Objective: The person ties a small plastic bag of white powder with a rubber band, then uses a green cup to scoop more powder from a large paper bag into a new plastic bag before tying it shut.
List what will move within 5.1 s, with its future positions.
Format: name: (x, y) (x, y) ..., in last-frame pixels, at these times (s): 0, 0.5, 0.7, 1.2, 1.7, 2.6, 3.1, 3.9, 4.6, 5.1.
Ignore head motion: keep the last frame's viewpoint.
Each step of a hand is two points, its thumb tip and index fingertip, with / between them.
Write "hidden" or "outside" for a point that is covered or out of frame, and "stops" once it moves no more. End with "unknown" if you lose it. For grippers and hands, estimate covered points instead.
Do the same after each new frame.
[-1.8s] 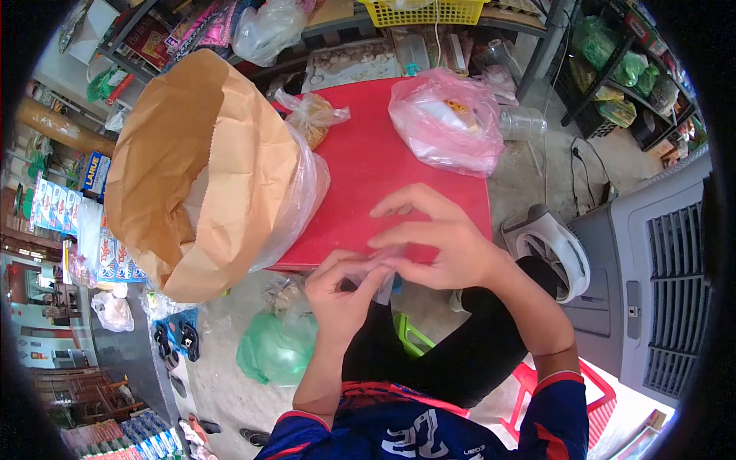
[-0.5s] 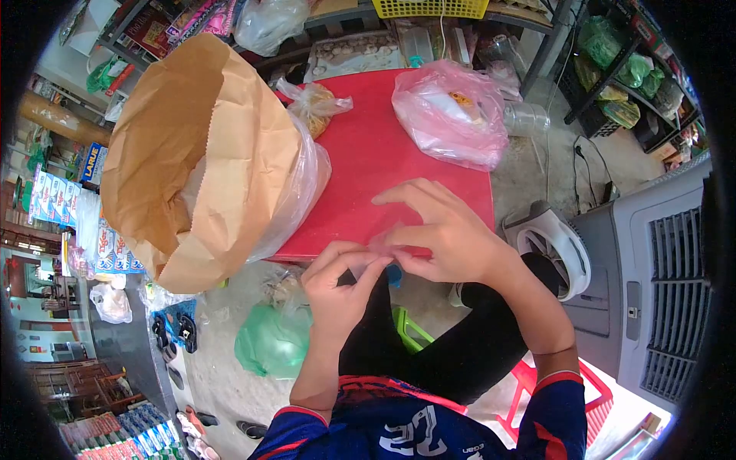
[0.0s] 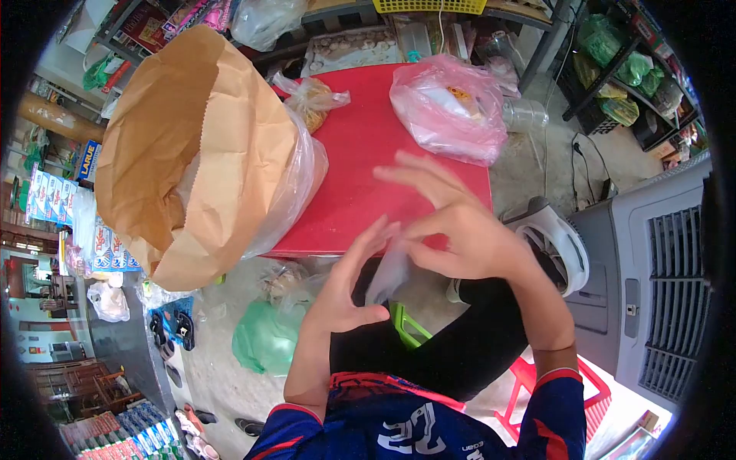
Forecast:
small clear plastic bag: (389, 270) (390, 286) (391, 290) (376, 279) (379, 276) (371, 296) (372, 284) (381, 273) (348, 242) (357, 282)
left hand: (396, 318)/(381, 216) (359, 300)/(434, 256) (390, 308)/(434, 257) (407, 291)/(408, 246) (393, 285)/(400, 246) (358, 257)/(392, 242) (347, 248)/(402, 251) (368, 261)/(404, 255) (369, 284)/(317, 223) (376, 319)/(387, 252)
right hand: (415, 250)/(403, 241) (410, 274)/(395, 267) (408, 272)/(396, 261) (398, 276)/(403, 270) (404, 279)/(399, 262) (384, 277)/(381, 262) (385, 263)/(367, 244) (389, 286)/(387, 276) (385, 240)/(373, 239) (381, 293)/(366, 291)

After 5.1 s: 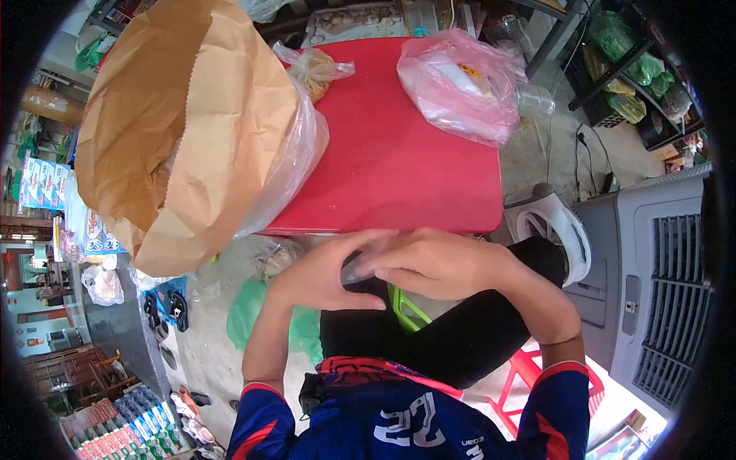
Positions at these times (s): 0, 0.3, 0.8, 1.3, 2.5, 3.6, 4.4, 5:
small clear plastic bag: (361, 264) (366, 276) (383, 278) (386, 276) (382, 290) (390, 280) (412, 362) (415, 357)
left hand: (380, 305)/(394, 233) (381, 315)/(413, 264) (393, 319)/(417, 286) (394, 318)/(417, 282) (383, 326)/(405, 295) (402, 313)/(419, 267) (446, 369)/(451, 320) (441, 364)/(435, 320)
right hand: (388, 278)/(371, 274) (379, 300)/(376, 297) (408, 324)/(395, 306) (408, 321)/(398, 306) (414, 322)/(395, 311) (435, 273)/(407, 245) (386, 189)/(347, 243) (384, 191)/(349, 238)

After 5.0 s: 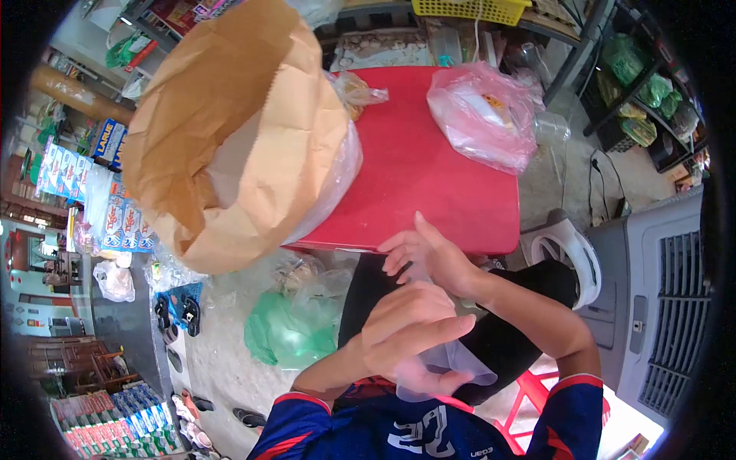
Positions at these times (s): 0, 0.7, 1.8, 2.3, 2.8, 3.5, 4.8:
small clear plastic bag: (443, 359) (357, 314) (304, 323) (286, 313) (271, 314) (87, 298) (163, 147)
left hand: (469, 362)/(471, 315) (383, 330)/(378, 254) (312, 365)/(357, 306) (311, 365)/(339, 315) (318, 359)/(323, 307) (136, 356)/(115, 240) (229, 163)/(194, 120)
right hand: (417, 211)/(382, 253) (407, 314)/(358, 308) (303, 328)/(301, 306) (272, 310)/(270, 296) (260, 330)/(226, 285) (138, 181)/(150, 161) (158, 154)/(142, 149)

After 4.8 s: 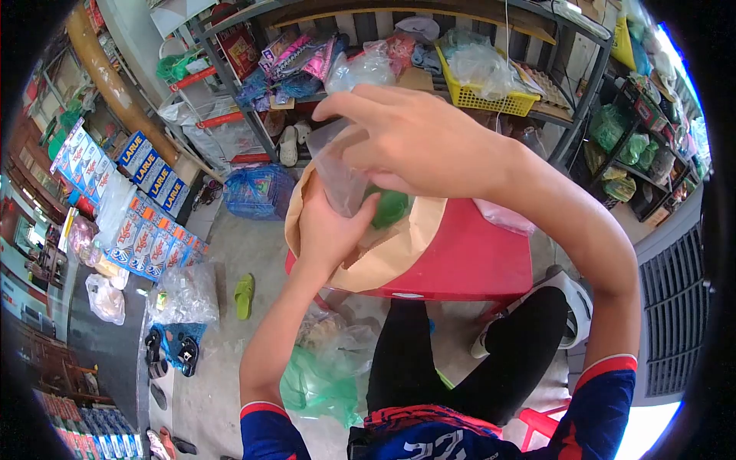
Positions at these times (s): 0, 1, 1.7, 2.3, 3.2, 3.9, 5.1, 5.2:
small clear plastic bag: (339, 167) (347, 201) (376, 221) (384, 205) (376, 238) (378, 244) (371, 234) (371, 231)
green plastic cup: (390, 207) (390, 207) hidden hidden (350, 190) (335, 174) (365, 207) (365, 205)
large brown paper bag: (370, 224) (370, 224) (370, 224) (370, 224) (375, 193) (371, 199) (373, 211) (373, 210)
left hand: (376, 199)/(343, 156) (367, 210)/(332, 169) (363, 195)/(356, 208) (382, 192)/(359, 221) (373, 255)/(365, 258) (371, 280)/(369, 272) (364, 255)/(352, 262) (364, 246)/(350, 255)
right hand: (378, 170)/(367, 160) (373, 199)/(351, 188) (395, 215)/(378, 198) (378, 199)/(370, 190) (363, 198)/(369, 184) (358, 193)/(358, 191) (387, 225)/(381, 206) (387, 225)/(382, 209)

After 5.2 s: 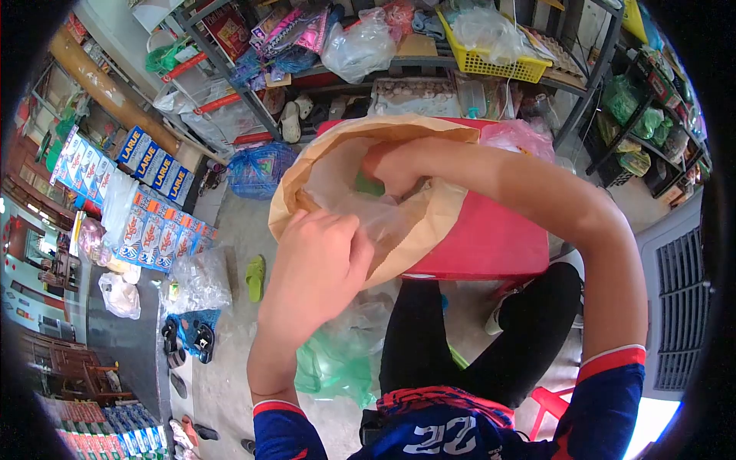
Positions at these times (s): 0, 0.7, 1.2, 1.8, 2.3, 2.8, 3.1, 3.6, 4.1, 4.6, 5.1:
small clear plastic bag: (370, 219) (370, 182) (368, 167) (378, 181) (385, 181) (390, 186) (395, 185) (397, 189) (395, 191) (397, 187) (390, 186)
green plastic cup: (369, 182) (384, 173) (408, 162) (425, 127) (416, 113) (419, 119) (420, 121) (427, 123) (425, 128) (427, 132) (407, 120)
left hand: (363, 236)/(348, 247) (347, 183)/(333, 207) (335, 142)/(321, 166) (344, 149)/(328, 168) (351, 155)/(340, 173) (358, 150)/(349, 168) (361, 155)/(351, 175) (362, 155)/(359, 179) (367, 154)/(358, 184) (383, 164)/(364, 185) (364, 153)/(361, 178)
right hand: (392, 204)/(386, 186) (382, 157)/(408, 169) (418, 141)/(444, 158) (444, 90)/(468, 118) (404, 71)/(451, 87) (384, 81)/(428, 73) (391, 82)/(433, 80) (392, 95)/(429, 75) (397, 100)/(430, 85) (412, 108)/(458, 96) (404, 101)/(437, 81)

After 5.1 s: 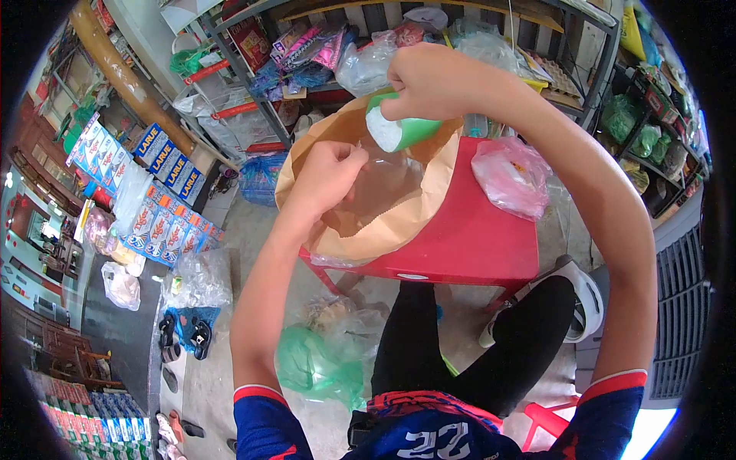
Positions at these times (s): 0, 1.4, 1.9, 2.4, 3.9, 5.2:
green plastic cup: (399, 124) (386, 121) (385, 118) (382, 119) (378, 117) (373, 110)
right hand: (396, 108)/(425, 94) (393, 120)/(407, 95) (394, 121)/(404, 95) (389, 119)/(401, 94) (391, 118)/(396, 96) (388, 125)/(389, 100)

